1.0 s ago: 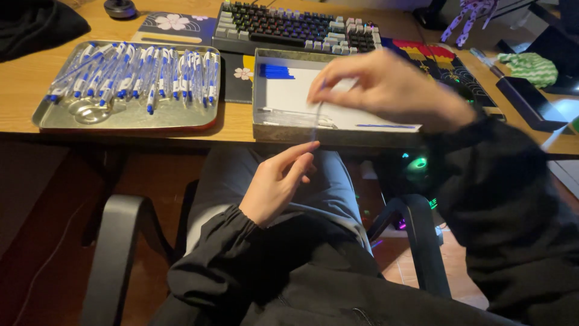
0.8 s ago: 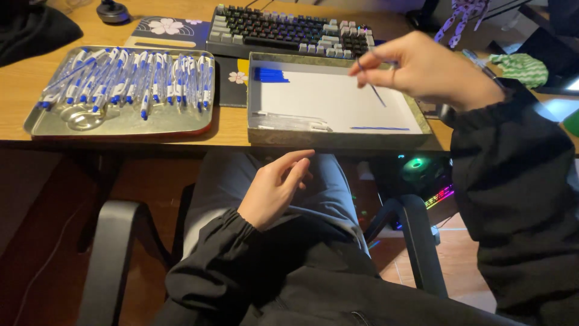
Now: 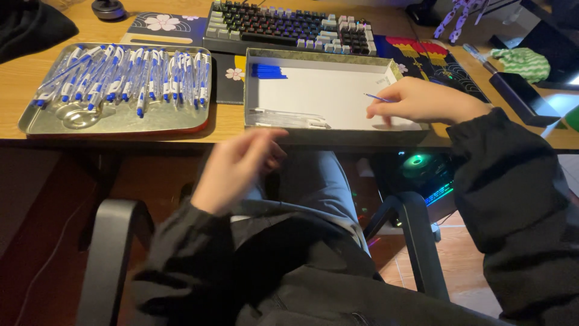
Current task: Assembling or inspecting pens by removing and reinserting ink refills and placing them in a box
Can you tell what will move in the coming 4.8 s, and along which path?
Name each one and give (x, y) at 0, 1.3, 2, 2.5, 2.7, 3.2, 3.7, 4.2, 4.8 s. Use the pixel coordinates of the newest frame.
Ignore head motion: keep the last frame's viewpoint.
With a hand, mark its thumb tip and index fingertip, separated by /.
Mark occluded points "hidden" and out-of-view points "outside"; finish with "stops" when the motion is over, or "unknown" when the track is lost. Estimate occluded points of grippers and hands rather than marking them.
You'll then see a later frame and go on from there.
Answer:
thin blue ink refill: (378, 98) (402, 125) (346, 130) (326, 141) (341, 141) (301, 161) (307, 163) (330, 144) (345, 143)
clear pen with white clip: hidden (117, 48) (276, 154) (271, 159) (276, 162) (269, 137) (276, 144) (286, 155) (304, 155)
blue pen plunger: hidden (95, 89) (249, 107) (277, 117) (277, 118) (246, 110) (245, 109) (271, 117) (314, 143)
left hand: (270, 138)/(287, 135) (102, 80)/(95, 76) (250, 119)/(262, 113) (273, 131)/(287, 128) (276, 135)/(282, 129) (258, 121)/(259, 118) (259, 122)/(260, 116) (287, 139)/(285, 127) (313, 164)/(305, 149)
right hand: (373, 109)/(372, 118) (401, 109)/(375, 130) (341, 124)/(321, 125) (318, 137)/(304, 135) (325, 133)/(309, 128) (289, 154)/(277, 148) (293, 153)/(281, 143) (315, 138)/(299, 139) (306, 148)/(308, 142)

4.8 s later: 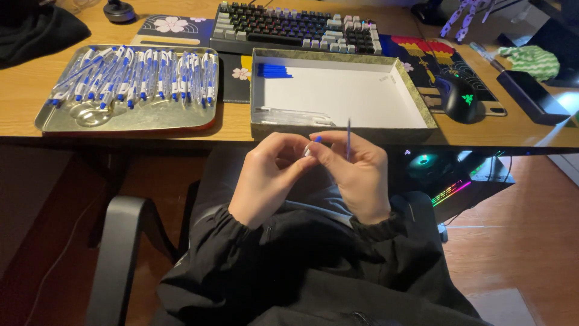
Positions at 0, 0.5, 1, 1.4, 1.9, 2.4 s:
thin blue ink refill: (349, 140) (408, 89) hidden hidden hidden hidden
clear pen with white clip: (308, 153) (318, 160) (307, 160) (298, 154) (315, 168) (311, 165)
blue pen plunger: (318, 140) (366, 103) (275, 70) (276, 81) stops
black computer mouse with green logo: (460, 99) (460, 99) (460, 99) (445, 92) (430, 86) (426, 83)
left hand: (317, 161)/(310, 147) (317, 167)/(320, 162) (308, 169)/(310, 164) (297, 163)/(299, 161) (312, 179)/(316, 170) (307, 178)/(312, 166)
right hand: (310, 146)/(313, 140) (370, 88)/(368, 89) (277, 82)/(277, 76) (416, 32)/(409, 52) (419, 92)/(425, 72) (419, 91)/(426, 71)

